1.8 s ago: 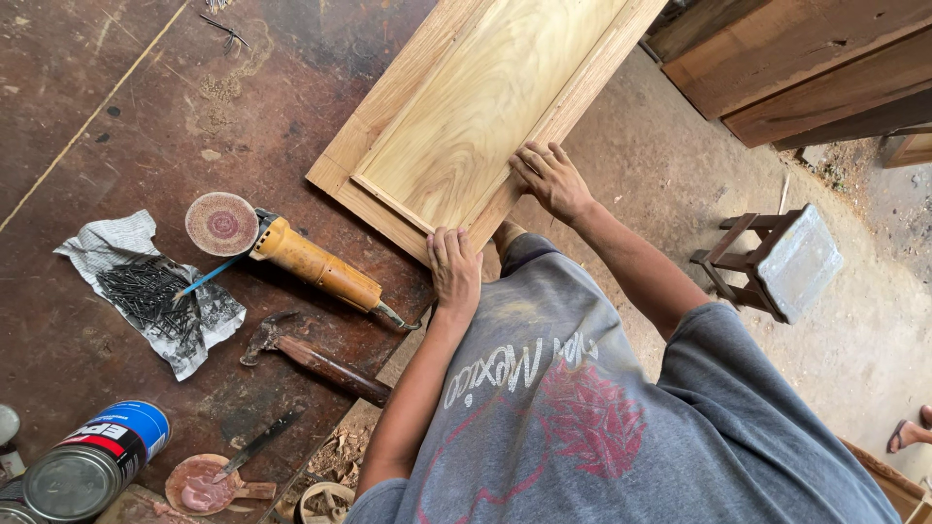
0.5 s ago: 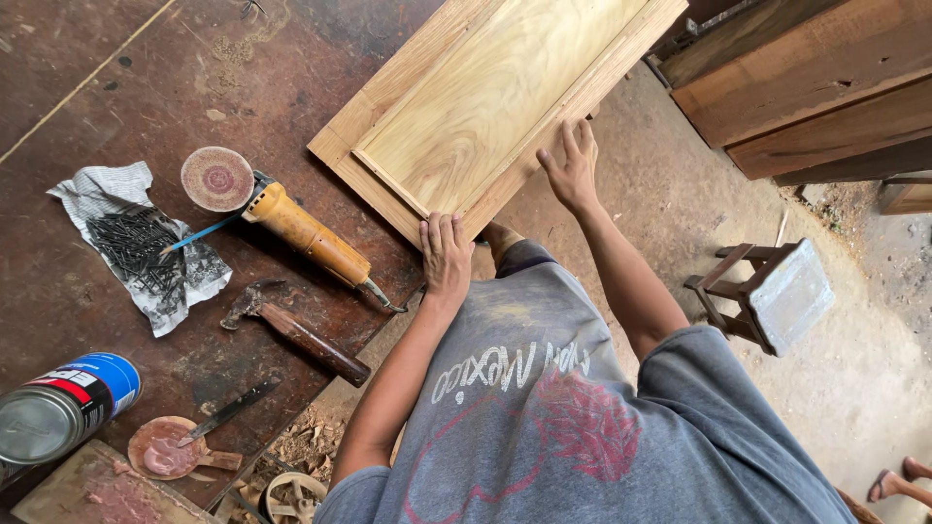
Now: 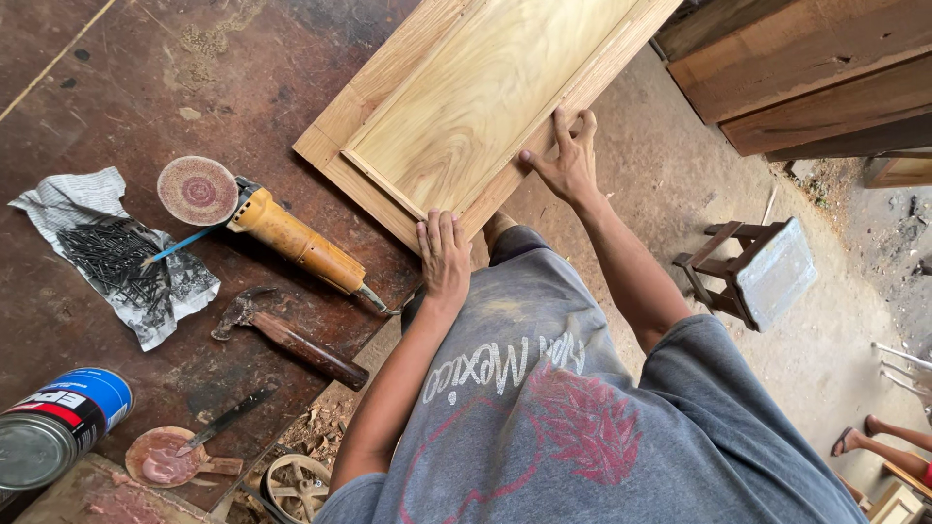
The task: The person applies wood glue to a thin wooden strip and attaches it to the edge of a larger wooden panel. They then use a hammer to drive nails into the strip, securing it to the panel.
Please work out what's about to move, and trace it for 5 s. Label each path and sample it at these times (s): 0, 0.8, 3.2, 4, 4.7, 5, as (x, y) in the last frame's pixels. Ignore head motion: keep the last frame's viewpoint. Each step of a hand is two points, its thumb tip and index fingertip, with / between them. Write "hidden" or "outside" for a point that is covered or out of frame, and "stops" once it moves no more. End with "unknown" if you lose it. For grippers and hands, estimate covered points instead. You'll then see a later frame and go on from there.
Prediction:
claw hammer with wooden handle: (291, 339) (291, 339) (576, 139) (512, 102) (494, 115) (488, 118)
right hand: (522, 156)/(561, 107) (499, 207)/(490, 172) (566, 223)/(567, 206) (563, 172)/(551, 154) (558, 159)/(538, 136) (558, 158)/(527, 130)

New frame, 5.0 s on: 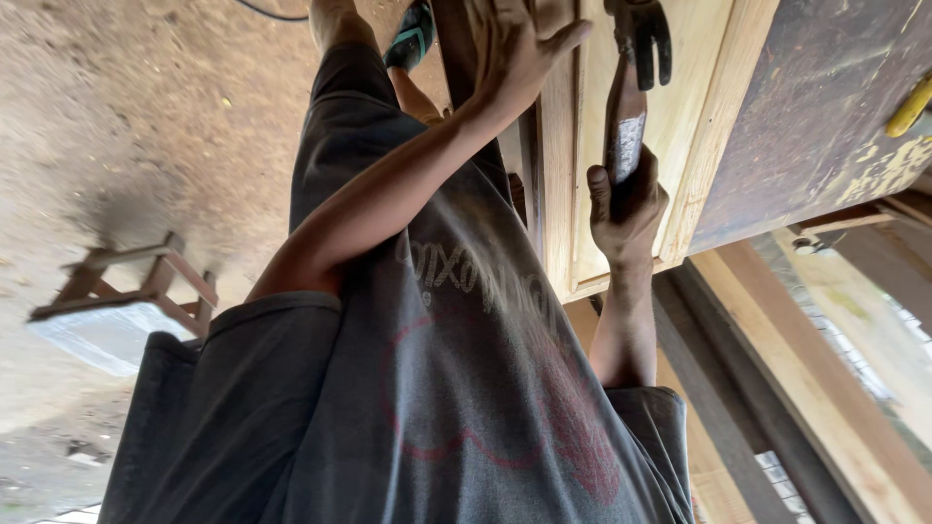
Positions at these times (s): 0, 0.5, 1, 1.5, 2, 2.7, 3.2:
claw hammer with wooden handle: (629, 99) (623, 72) (647, 69) (642, 67) (639, 76) (648, 87) (644, 60)
left hand: (583, 25)/outside (601, 8)/(591, 4) (608, 15)/outside (608, 9)/outside (608, 28)/outside stops
right hand: (592, 166)/(625, 142) (600, 138)/(630, 114) (613, 138)/(641, 118) (615, 129)/(643, 110) (620, 134)/(649, 111) (623, 141)/(653, 128) (618, 126)/(648, 126)

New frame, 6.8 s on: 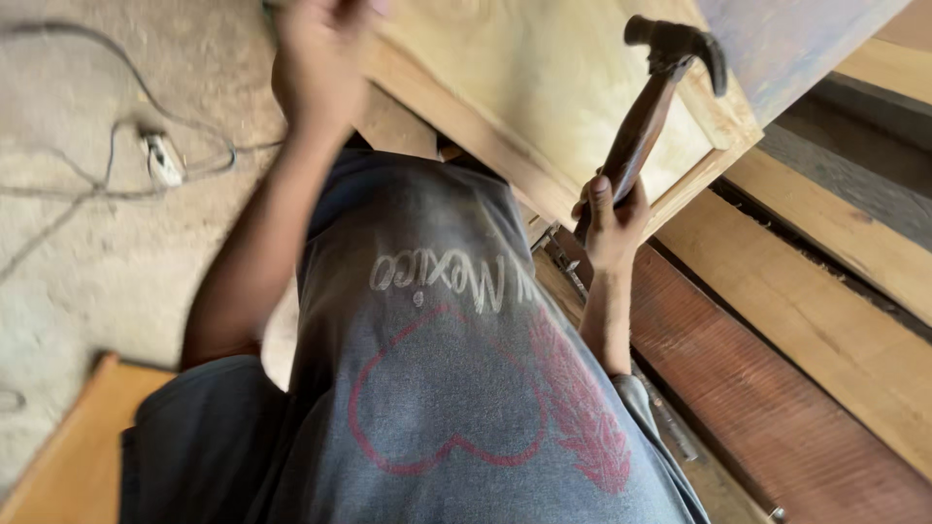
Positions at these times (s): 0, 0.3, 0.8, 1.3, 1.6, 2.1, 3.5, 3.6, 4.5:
claw hammer with wooden handle: (642, 119) (652, 167) (632, 213) (620, 210) (614, 207) (573, 185) (642, 243) (668, 246) (836, 185)
left hand: (371, 1)/outside (517, 149)/(509, 132) (522, 148)/(514, 148) (523, 148)/(516, 146) (526, 148)/(517, 145) (528, 134)/(516, 125) (509, 201)/(473, 180) (537, 175)/(497, 153) (520, 120)/(482, 124)
right hand: (598, 177)/(596, 177) (613, 228)/(612, 227) (604, 268)/(605, 256) (598, 270)/(601, 255) (592, 266)/(601, 251) (578, 230)/(595, 218) (618, 285)/(633, 274) (638, 288)/(648, 276) (827, 224)/(806, 207)

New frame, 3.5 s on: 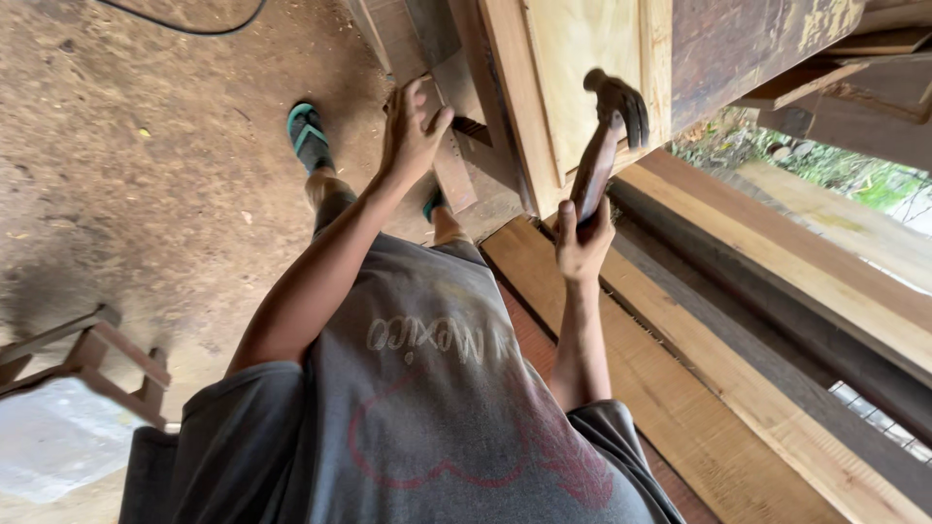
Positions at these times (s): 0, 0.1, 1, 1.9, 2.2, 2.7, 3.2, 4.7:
claw hammer with wooden handle: (599, 156) (621, 164) (714, 189) (690, 171) (696, 170) (700, 171) (687, 167) (690, 160)
left hand: (451, 114)/(416, 80) (488, 96)/(450, 63) (492, 24)/(445, 26) outside/(409, 5) (490, 15)/(435, 11) (492, 20)/(441, 26) (493, 12)/(454, 23) outside
right hand: (565, 201)/(574, 204) (583, 209)/(586, 211) (705, 223)/(685, 215) (682, 208)/(662, 202) (690, 206)/(667, 201) (693, 204)/(670, 198) (681, 203)/(663, 199) (685, 194)/(665, 192)

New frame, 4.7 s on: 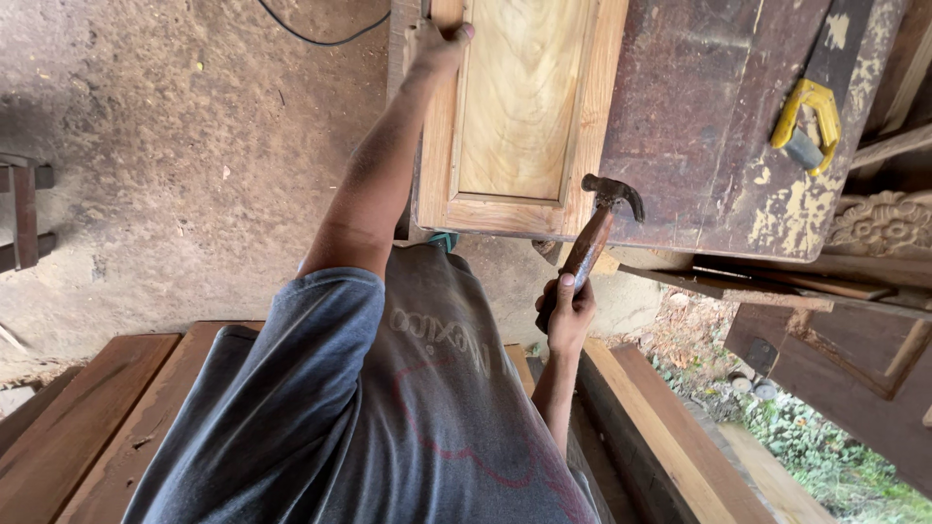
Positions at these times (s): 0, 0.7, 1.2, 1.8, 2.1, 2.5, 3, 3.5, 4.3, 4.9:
claw hammer with wooden handle: (588, 245) (590, 183) (517, 56) (511, 55) (510, 56) (519, 41) (520, 54) (546, 93) (634, 313) (535, 308)
left hand: (472, 27)/(447, 27) (479, 39)/(426, 16) (478, 39)/(434, 25) (492, 43)/(472, 50) (496, 48)/(491, 52) (474, 31)/(457, 41) (491, 50)/(483, 62) (487, 50)/(430, 26) (458, 141)/(426, 109) (412, 160)/(386, 120)
right hand: (570, 275)/(558, 277) (568, 224)/(566, 236) (514, 110)/(541, 108) (516, 97)/(541, 88) (515, 93)/(541, 80) (520, 87)/(546, 82) (517, 93)/(538, 93) (530, 149)/(544, 161) (615, 330)/(593, 328) (509, 330)/(498, 326)

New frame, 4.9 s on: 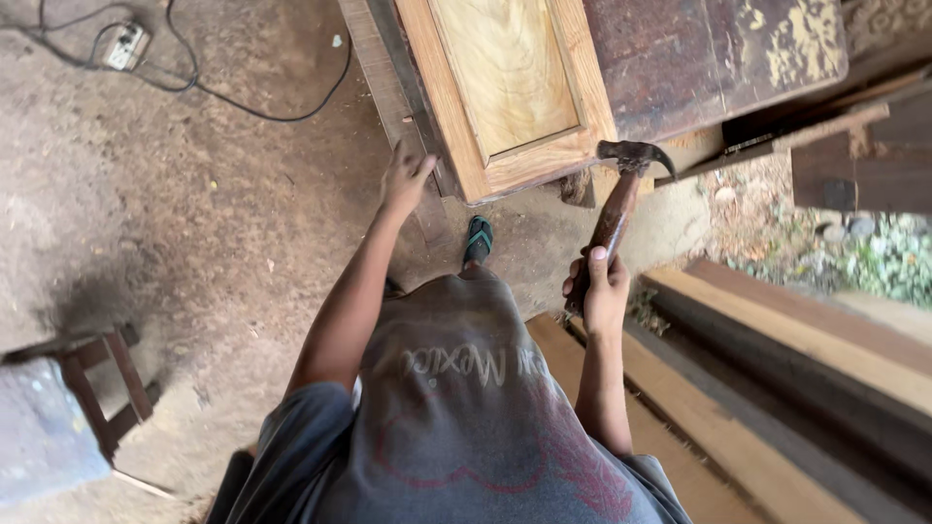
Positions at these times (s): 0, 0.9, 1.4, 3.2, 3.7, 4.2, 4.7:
claw hammer with wooden handle: (613, 215) (403, 103) outside outside (448, 153) (440, 283) (457, 219)
left hand: (436, 155)/(398, 134) (251, 245)/(253, 242) (162, 39)/(153, 43) unknown
right hand: (600, 244)/(585, 251) (380, 143)/(390, 162) outside outside (405, 143)/(394, 158) (407, 271)/(386, 279) (409, 213)/(402, 234)

